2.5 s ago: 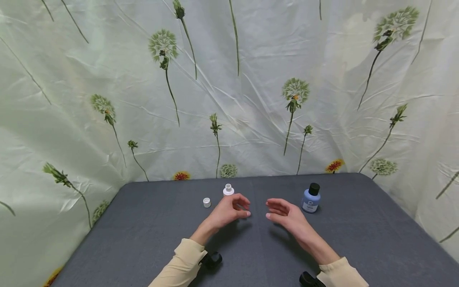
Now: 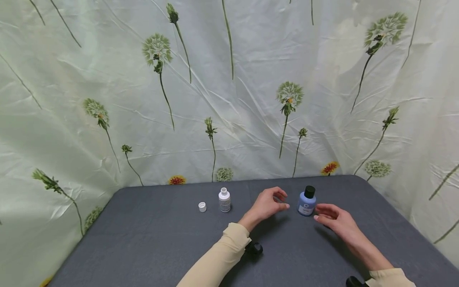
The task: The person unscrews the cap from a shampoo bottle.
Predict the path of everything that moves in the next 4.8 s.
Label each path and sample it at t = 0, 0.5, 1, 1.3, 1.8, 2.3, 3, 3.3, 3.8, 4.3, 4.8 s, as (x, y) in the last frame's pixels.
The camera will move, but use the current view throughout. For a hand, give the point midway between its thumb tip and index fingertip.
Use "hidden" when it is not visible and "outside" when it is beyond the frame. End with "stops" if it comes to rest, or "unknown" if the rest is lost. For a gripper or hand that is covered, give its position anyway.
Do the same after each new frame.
blue shampoo bottle: (306, 205) (306, 205) (306, 205) (307, 205) (306, 205) (306, 205) (306, 205) (305, 204) (297, 202) (288, 200) (277, 200)
black bottle cap: (309, 191) (309, 191) (309, 191) (309, 191) (310, 191) (309, 191) (309, 191) (308, 189) (299, 187) (290, 185) (278, 185)
left hand: (287, 204) (294, 199) (301, 194) (305, 192) (310, 191) (310, 191) (309, 191) (308, 189) (299, 187) (289, 184) (277, 184)
right hand: (316, 212) (315, 207) (313, 205) (310, 204) (305, 204) (305, 204) (304, 204) (303, 202) (295, 201) (286, 198) (275, 199)

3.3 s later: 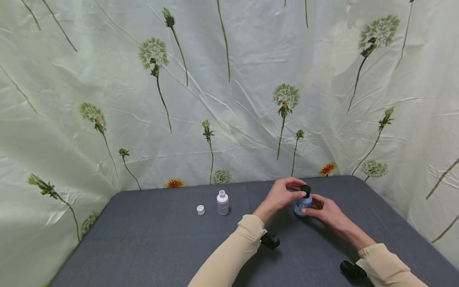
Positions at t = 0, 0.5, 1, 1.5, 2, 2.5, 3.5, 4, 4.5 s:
blue shampoo bottle: (303, 205) (295, 203) (286, 202) (275, 202) (263, 202) (253, 205) (248, 215) (249, 219) (250, 224)
black bottle cap: (306, 191) (297, 188) (288, 187) (276, 187) (264, 186) (253, 189) (247, 198) (248, 202) (248, 207)
left hand: (305, 190) (296, 188) (287, 185) (275, 185) (263, 185) (252, 187) (246, 197) (246, 202) (247, 206)
right hand: (301, 204) (293, 202) (285, 200) (273, 200) (261, 200) (250, 203) (244, 213) (245, 217) (246, 222)

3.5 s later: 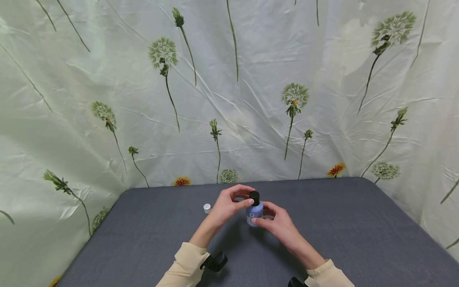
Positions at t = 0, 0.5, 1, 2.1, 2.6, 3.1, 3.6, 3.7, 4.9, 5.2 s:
blue shampoo bottle: (255, 214) (256, 219) (257, 223) stops
black bottle cap: (254, 198) (255, 202) (255, 206) stops
left hand: (253, 197) (253, 202) (254, 206) stops
right hand: (250, 212) (251, 217) (253, 222) stops

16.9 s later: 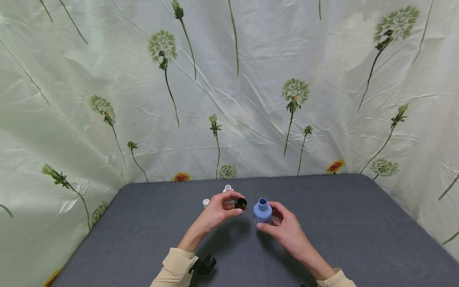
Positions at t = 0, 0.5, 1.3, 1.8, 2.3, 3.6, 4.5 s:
blue shampoo bottle: (263, 214) (266, 213) (274, 207) (284, 203) (292, 197) (305, 195) (307, 194)
black bottle cap: (240, 204) (242, 210) (248, 208) (256, 205) (267, 203) (281, 199) (280, 200)
left hand: (242, 207) (243, 212) (249, 211) (258, 208) (268, 206) (283, 202) (281, 203)
right hand: (258, 214) (261, 213) (270, 207) (281, 204) (290, 198) (304, 195) (305, 195)

